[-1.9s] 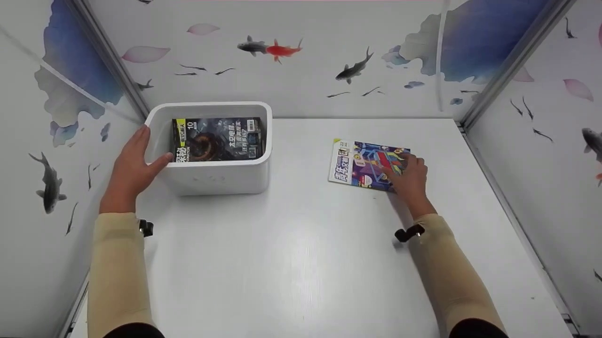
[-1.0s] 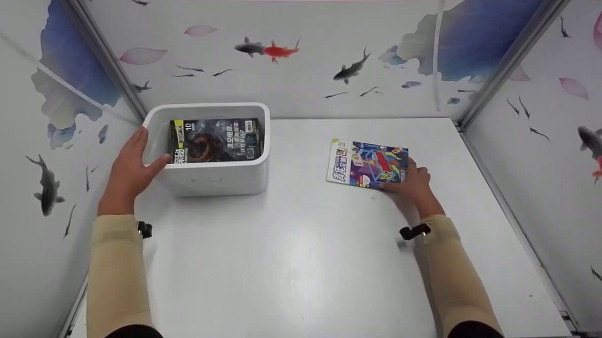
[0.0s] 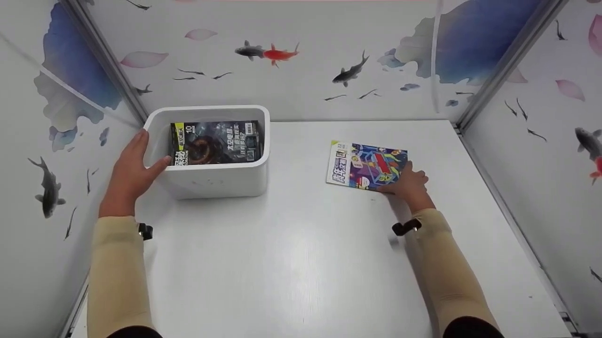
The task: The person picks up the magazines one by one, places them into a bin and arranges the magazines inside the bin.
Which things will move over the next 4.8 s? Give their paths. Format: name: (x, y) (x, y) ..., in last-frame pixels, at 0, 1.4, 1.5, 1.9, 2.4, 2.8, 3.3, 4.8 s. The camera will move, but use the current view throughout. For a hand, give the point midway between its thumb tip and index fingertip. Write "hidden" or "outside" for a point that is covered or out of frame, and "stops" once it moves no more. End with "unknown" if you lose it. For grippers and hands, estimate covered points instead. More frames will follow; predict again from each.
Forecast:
colorful blue and purple magazine: (367, 167) (364, 169) (364, 170) (363, 167) (363, 169) (363, 169) (362, 170) (361, 155)
right hand: (398, 177) (401, 173) (400, 173) (396, 171) (397, 173) (395, 173) (392, 174) (394, 160)

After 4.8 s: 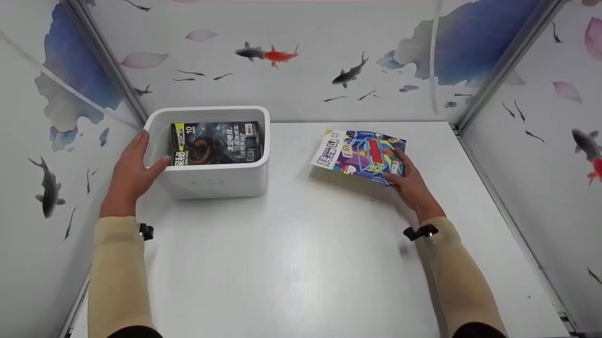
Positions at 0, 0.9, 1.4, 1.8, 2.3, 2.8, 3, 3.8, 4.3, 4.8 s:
colorful blue and purple magazine: (360, 156) (361, 142) (360, 138) (360, 134) (357, 131) (352, 128) (349, 127) (332, 122) (314, 120) (297, 118)
right hand: (393, 160) (396, 148) (397, 145) (397, 142) (395, 139) (390, 135) (388, 134) (372, 127) (357, 124) (341, 120)

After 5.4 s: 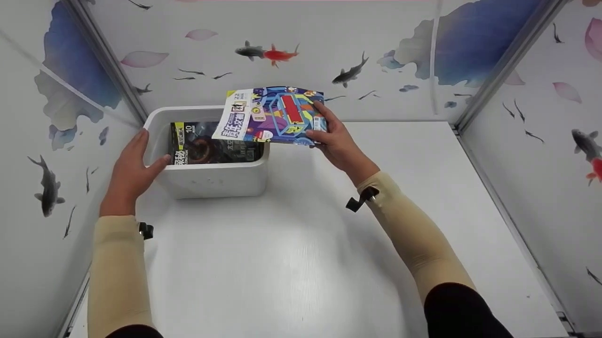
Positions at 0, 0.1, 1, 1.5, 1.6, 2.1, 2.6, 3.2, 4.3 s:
colorful blue and purple magazine: (271, 115) (266, 116) (236, 125) (224, 127) (222, 127) (214, 128) (208, 129) (204, 130) (206, 144)
right hand: (315, 117) (310, 116) (274, 120) (260, 121) (258, 121) (248, 122) (240, 122) (235, 123) (230, 123)

